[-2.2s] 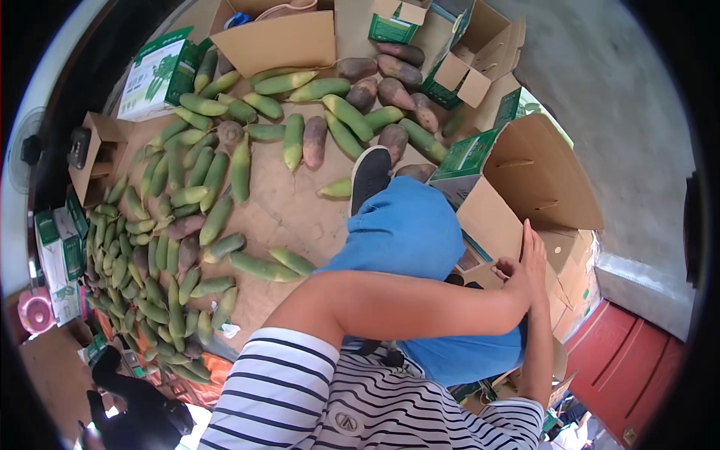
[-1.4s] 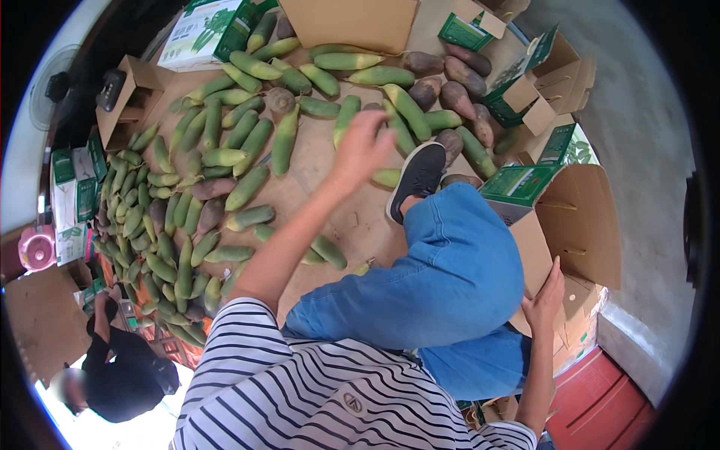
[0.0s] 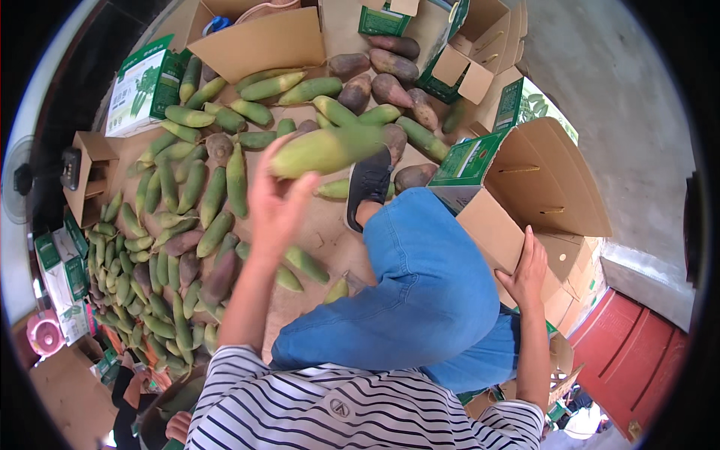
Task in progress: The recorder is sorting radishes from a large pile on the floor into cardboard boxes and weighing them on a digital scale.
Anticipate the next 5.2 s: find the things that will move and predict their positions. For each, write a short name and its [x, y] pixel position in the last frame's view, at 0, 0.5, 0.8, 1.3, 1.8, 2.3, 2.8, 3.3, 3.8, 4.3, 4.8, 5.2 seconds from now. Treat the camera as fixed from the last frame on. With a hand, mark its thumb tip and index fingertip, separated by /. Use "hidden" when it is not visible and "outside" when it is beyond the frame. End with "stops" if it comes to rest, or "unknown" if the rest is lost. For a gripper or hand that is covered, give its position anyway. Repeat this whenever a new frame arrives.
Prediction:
green radish: hidden hidden [243, 228] [247, 214] [304, 194] [540, 228] hidden hidden hidden hidden hidden hidden
green radish: [283, 276] [283, 276] [283, 276] [283, 276] [283, 276] [283, 276] [283, 276] [294, 247] [530, 180] [501, 201] stops
green and white cardboard radish box: hidden hidden hidden hidden hidden hidden [580, 393] [580, 393] [580, 393] [534, 310] [634, 197] [553, 90]
left hand: [316, 178]/[292, 137] [503, 178]/[503, 157] [345, 191]/[338, 174] [245, 242]/[231, 226] [297, 233]/[287, 215] [522, 209]/[532, 191] [277, 251]/[264, 243] [286, 257]/[277, 253] [463, 183]/[494, 141] [477, 223]/[487, 198] [475, 215]/[484, 201] [472, 215]/[485, 199]
right hand: [503, 270]/[531, 226] [499, 266]/[529, 226] [495, 258]/[527, 223] [500, 254]/[532, 220] [495, 264]/[523, 219] [496, 265]/[522, 220] [500, 258]/[525, 217] [494, 259]/[519, 213] [486, 257]/[517, 213] [543, 311]/[540, 319] [622, 219]/[624, 218] [557, 218]/[561, 204]

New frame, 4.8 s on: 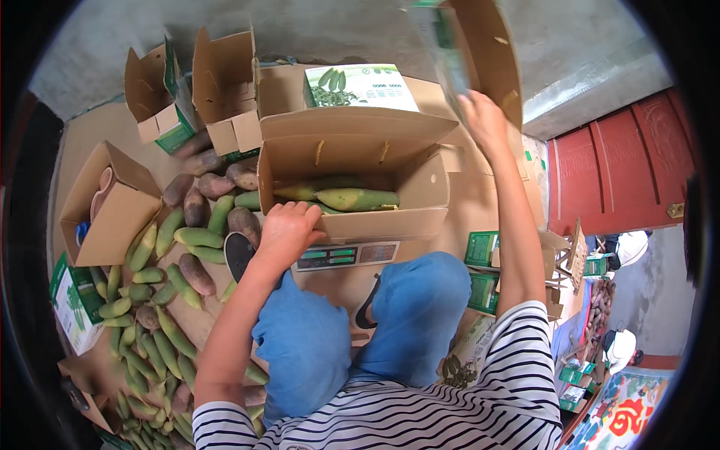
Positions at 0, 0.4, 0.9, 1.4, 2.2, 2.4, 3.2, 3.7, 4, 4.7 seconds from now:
green radish: [244, 367] [244, 367] [244, 367] [252, 365] [295, 153] [369, 160] [383, 173] [390, 179] stops
purple radish: [223, 397] [223, 397] [223, 397] [223, 397] [223, 397] [223, 397] [229, 381] [225, 376] [208, 344] [333, 198]
green and white cardboard radish box: [472, 62] [337, 55] stops
green and white cardboard radish box: hidden hidden hidden hidden hidden hidden hidden hidden [509, 260] [488, 200]
left hand: [317, 237]/[310, 222] [317, 238]/[311, 219] [244, 336]/[232, 326] [264, 374]/[249, 373] [271, 211]/[220, 182] [334, 203]/[314, 167] [240, 392]/[223, 392] [235, 388]/[219, 390] [206, 358]/[199, 358] [327, 233]/[316, 193]
right hand: [463, 97]/[469, 93] [352, 189]/[349, 171] [340, 207]/[338, 197] [344, 234]/[334, 192] [341, 235]/[333, 202] [344, 237]/[339, 201] [341, 232]/[335, 199] [330, 239]/[330, 207] [415, 200]/[445, 159] [513, 208]/[516, 210]

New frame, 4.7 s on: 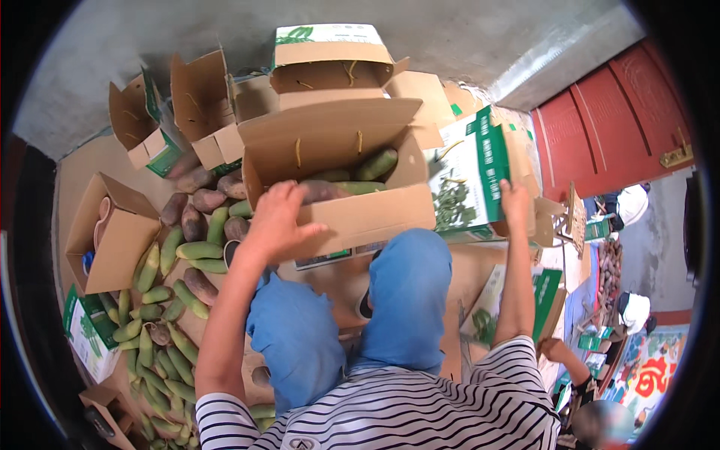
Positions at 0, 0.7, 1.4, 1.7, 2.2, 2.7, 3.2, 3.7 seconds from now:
purple radish: [274, 396] [274, 396] [274, 396] [274, 396] [278, 381] [198, 271] [342, 167] [342, 167]
green and white cardboard radish box: [472, 174] [315, 39] [342, 50] stops
left hand: [316, 225]/[300, 188] [316, 239]/[300, 217] [247, 240]/[233, 223] [254, 336]/[241, 329] [278, 372]/[269, 385] [209, 276]/[179, 273] [224, 260]/[217, 250] [266, 359]/[251, 356]
right hand: [500, 178]/[503, 181] [363, 70]/[363, 58] [358, 158]/[362, 150] [336, 203]/[339, 180] [340, 222]/[330, 187] [337, 229]/[334, 195] [341, 227]/[347, 205] [341, 221]/[343, 195]

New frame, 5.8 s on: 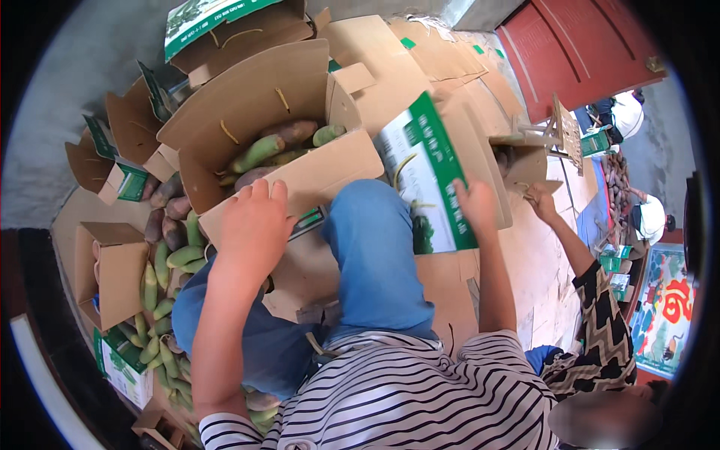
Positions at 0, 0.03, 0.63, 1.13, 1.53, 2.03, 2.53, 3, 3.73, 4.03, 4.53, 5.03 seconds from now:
green and white cardboard radish box: [439, 174] [439, 169] [403, 27] [391, 36] [414, 32] [391, 37] [419, 43] [376, 44] [383, 47] stops
left hand: [287, 224]/[279, 187] [288, 223]/[279, 188] [297, 230]/[286, 195] [302, 238]/[294, 201] [305, 241]/[296, 202] [306, 240]/[298, 202] [306, 243]/[299, 204] [304, 243]/[295, 202] [249, 190]/[233, 178] [246, 188]/[229, 177] [293, 210]/[283, 168] [286, 223]/[278, 163]
right hand: [455, 183]/[461, 181] [461, 174]/[467, 172] [411, 26]/[415, 27] [401, 37]/[405, 32] [437, 30]/[440, 27] [387, 35]/[391, 31] [410, 39]/[416, 43] [390, 60]/[398, 53] [338, 179]/[320, 150] [327, 180]/[309, 145] [318, 176]/[311, 147] [322, 153]/[321, 142]

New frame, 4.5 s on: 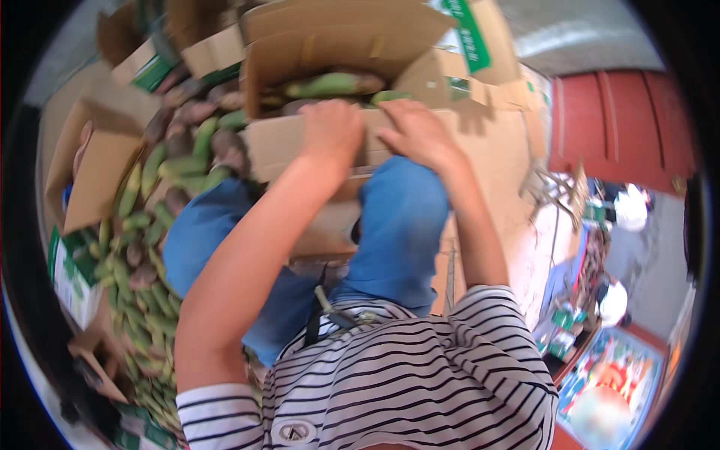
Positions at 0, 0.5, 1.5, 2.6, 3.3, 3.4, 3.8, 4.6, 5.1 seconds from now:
green and white cardboard radish box: [343, 90] [343, 90] [343, 90] [343, 90] [407, 100] [443, 111] [490, 256] [466, 291] [466, 291]
green and white cardboard radish box: hidden hidden [505, 238] [522, 55] [490, 29] stops
left hand: [338, 157]/[345, 111] [322, 167]/[341, 104] [316, 173]/[333, 104] [316, 186]/[328, 117] [387, 149]/[396, 142] [421, 167]/[429, 162] [502, 256]/[504, 254] [381, 160]/[394, 137] [378, 179]/[384, 157]
right hand: [382, 133]/[384, 103] [403, 114]/[402, 103] [511, 259]/[514, 258] [511, 70]/[511, 64] [467, 75]/[474, 75] [505, 127]/[510, 130] [496, 293]/[493, 297] [539, 244]/[541, 242] [468, 63]/[474, 66]

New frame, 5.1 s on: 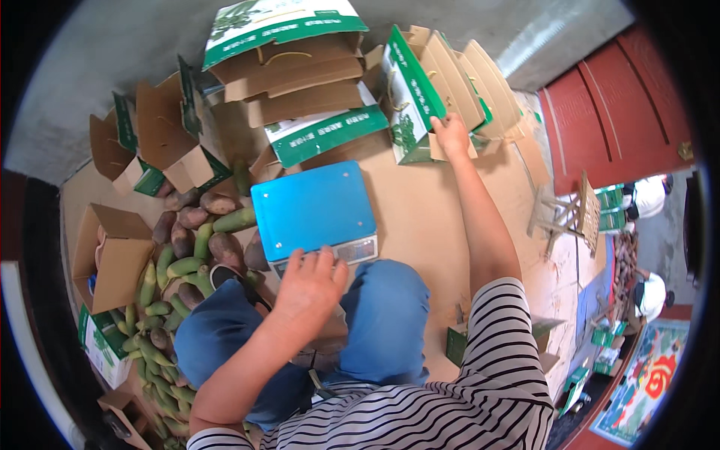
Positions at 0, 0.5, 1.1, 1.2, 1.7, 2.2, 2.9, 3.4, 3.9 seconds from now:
green and white cardboard radish box: [425, 96] [442, 147] [448, 204] [443, 199] [319, 182] [311, 179] [315, 183] [315, 181] [314, 171]
left hand: [336, 285]/[338, 265] [351, 299]/[358, 276] [353, 295]/[355, 283] [357, 296]/[359, 286] [359, 290]/[356, 275] [362, 300]/[366, 289] [305, 258]/[299, 233] [240, 231]/[225, 223] [245, 212]/[234, 201]
right hand: [436, 120]/[444, 120] [476, 202]/[481, 200] [491, 207]/[499, 206] [507, 207]/[514, 205] [380, 233]/[353, 221] [362, 241]/[337, 226] [347, 270]/[315, 222] [342, 272]/[304, 230] [348, 265]/[301, 228]

